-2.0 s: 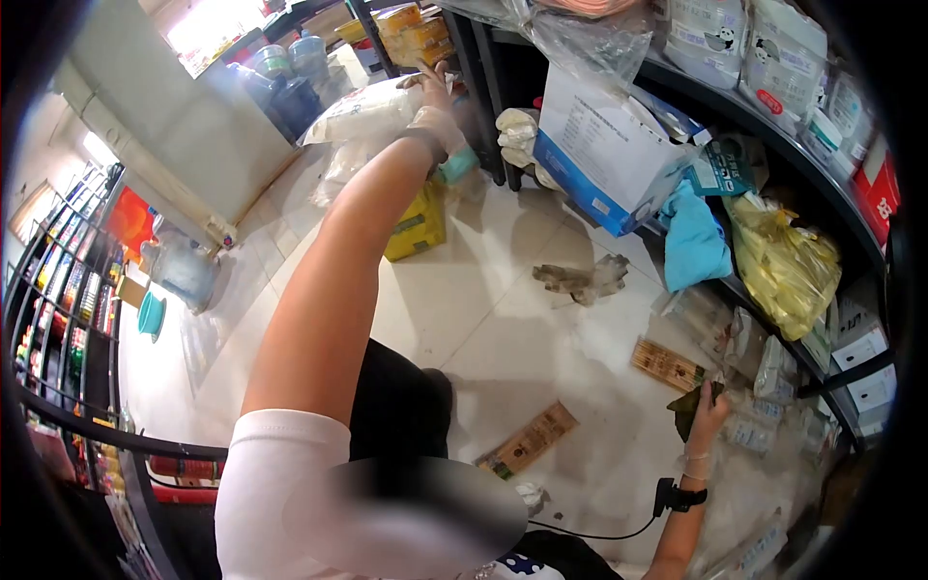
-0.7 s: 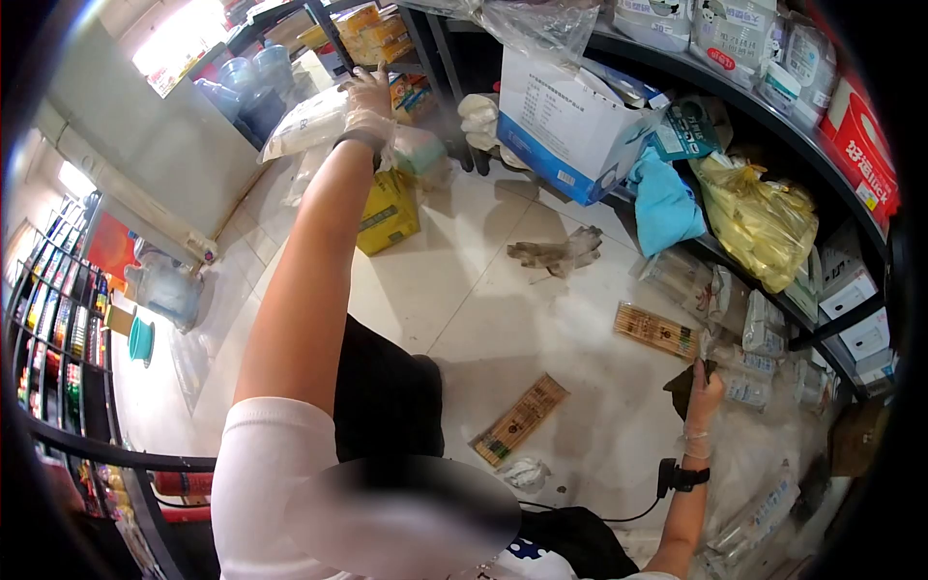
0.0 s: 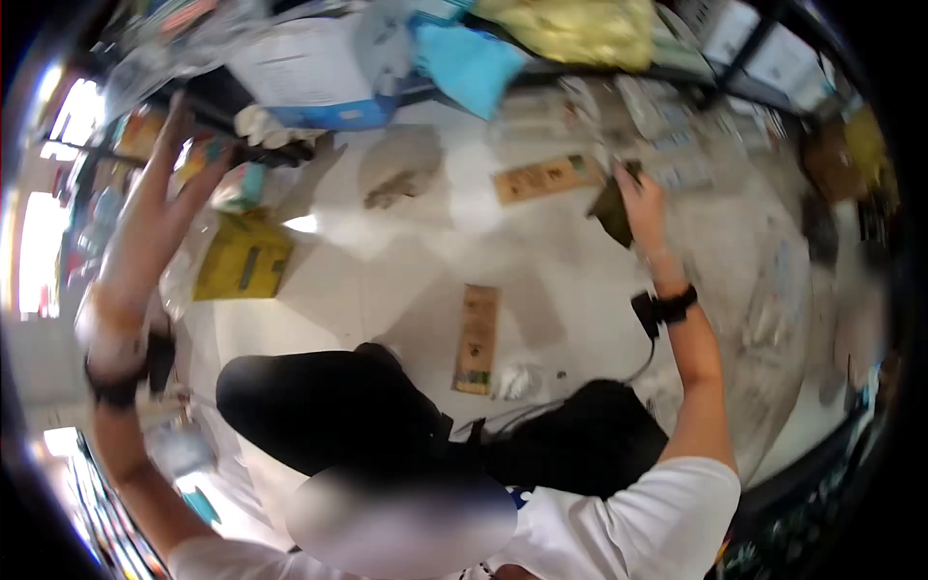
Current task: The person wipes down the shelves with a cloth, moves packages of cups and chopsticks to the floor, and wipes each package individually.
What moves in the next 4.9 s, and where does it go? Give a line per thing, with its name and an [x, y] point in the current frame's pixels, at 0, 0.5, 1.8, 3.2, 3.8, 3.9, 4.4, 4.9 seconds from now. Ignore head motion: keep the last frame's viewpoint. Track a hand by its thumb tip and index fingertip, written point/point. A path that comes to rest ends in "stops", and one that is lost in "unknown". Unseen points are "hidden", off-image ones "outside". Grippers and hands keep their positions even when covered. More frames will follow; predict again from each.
olive green cloth: [610, 209] [694, 234] [643, 285] [635, 191] [589, 199] [572, 201] [497, 206] [482, 278]
clear cup package with orange print: [679, 175] [679, 175] [562, 220] [522, 215] [556, 261] [550, 262] [501, 263] [503, 229]
left hand: [221, 165]/[186, 103] [560, 201]/[575, 184] [546, 261]/[523, 205] [512, 252]/[497, 217] [497, 249]/[501, 217] [537, 253]/[523, 224] [456, 207]/[492, 199] [438, 221]/[473, 206]
right hand: [616, 171]/[623, 181] [706, 202]/[704, 205] [641, 249]/[635, 246] [633, 186]/[627, 167] [578, 209]/[578, 193] [562, 210]/[561, 190] [506, 216]/[513, 173] [475, 292]/[482, 269]

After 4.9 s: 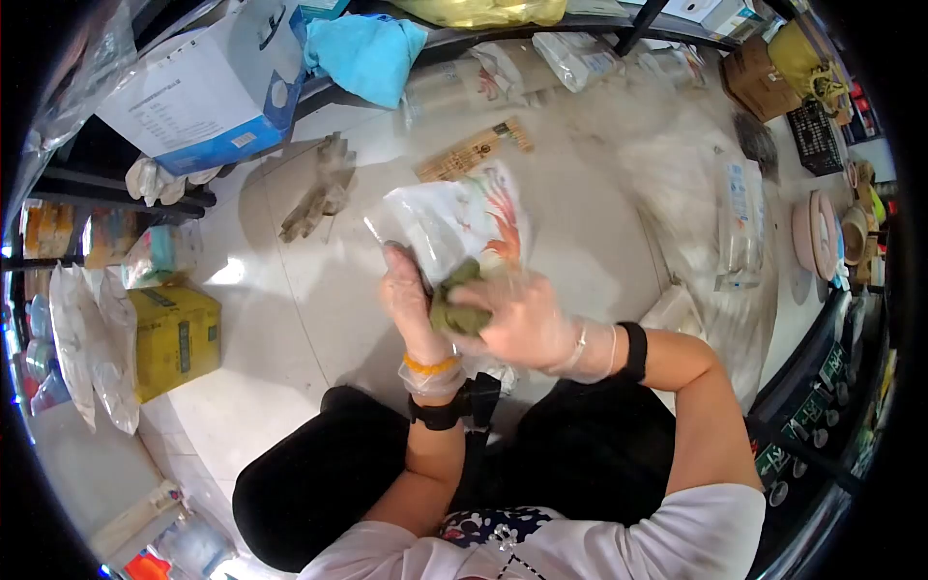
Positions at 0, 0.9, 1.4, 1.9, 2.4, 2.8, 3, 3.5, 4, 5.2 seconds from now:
olive green cloth: [458, 304] [432, 200] [487, 201] [438, 310] [416, 240] [410, 292] [479, 308] [434, 280] [420, 295] [396, 305]
clear cup package with orange print: [457, 232] [478, 298] [450, 268] [427, 242] [449, 292] [408, 240] [409, 258] [398, 259] [381, 265] [457, 228]
left hand: [386, 251]/[422, 218] [412, 254]/[442, 236] [392, 254]/[418, 220] [360, 264]/[392, 224] [375, 265]/[404, 229] [344, 281]/[372, 227] [351, 268]/[360, 232] [354, 281]/[359, 231] [345, 297]/[346, 255] [379, 288]/[404, 244]
right hand: [454, 323]/[455, 293] [425, 239]/[445, 232] [472, 206]/[479, 200] [460, 344]/[439, 321] [438, 283]/[421, 259] [440, 313]/[425, 292] [492, 324]/[474, 298] [442, 290]/[425, 260] [429, 296]/[408, 271] [404, 308]/[378, 252]

